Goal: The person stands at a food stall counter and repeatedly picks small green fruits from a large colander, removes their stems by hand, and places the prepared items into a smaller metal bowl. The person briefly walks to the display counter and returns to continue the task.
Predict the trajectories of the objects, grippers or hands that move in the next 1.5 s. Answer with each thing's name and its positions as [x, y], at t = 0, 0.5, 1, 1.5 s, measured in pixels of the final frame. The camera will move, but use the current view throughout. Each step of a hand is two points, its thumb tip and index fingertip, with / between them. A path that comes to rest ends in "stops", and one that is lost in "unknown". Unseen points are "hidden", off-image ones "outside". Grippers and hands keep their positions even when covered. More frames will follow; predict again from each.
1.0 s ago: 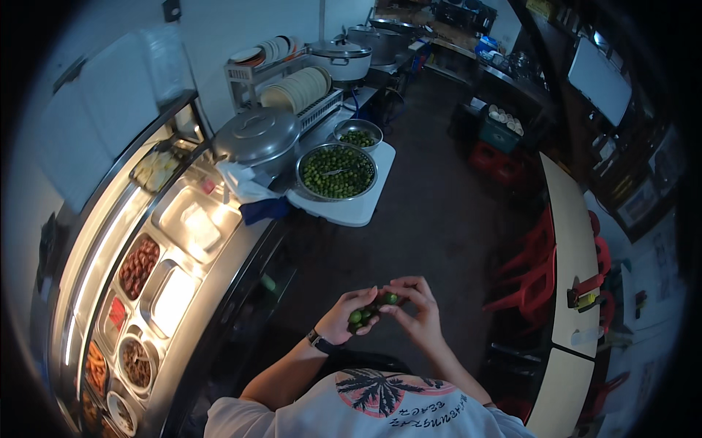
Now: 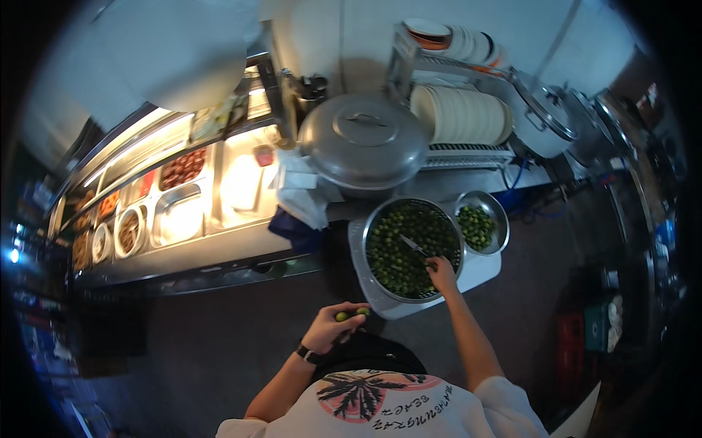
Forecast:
handful of small green fruits: [351, 315] [379, 267] [413, 255] [423, 251]
small knife: [419, 250] [413, 250] [444, 227] [458, 242]
left hand: [363, 319]/[367, 309] [390, 271]/[393, 261] [424, 255]/[420, 245] [435, 252]/[430, 240]
right hand: [428, 268]/[430, 261] [421, 264]/[421, 253] [440, 250]/[437, 226] [454, 258]/[441, 233]

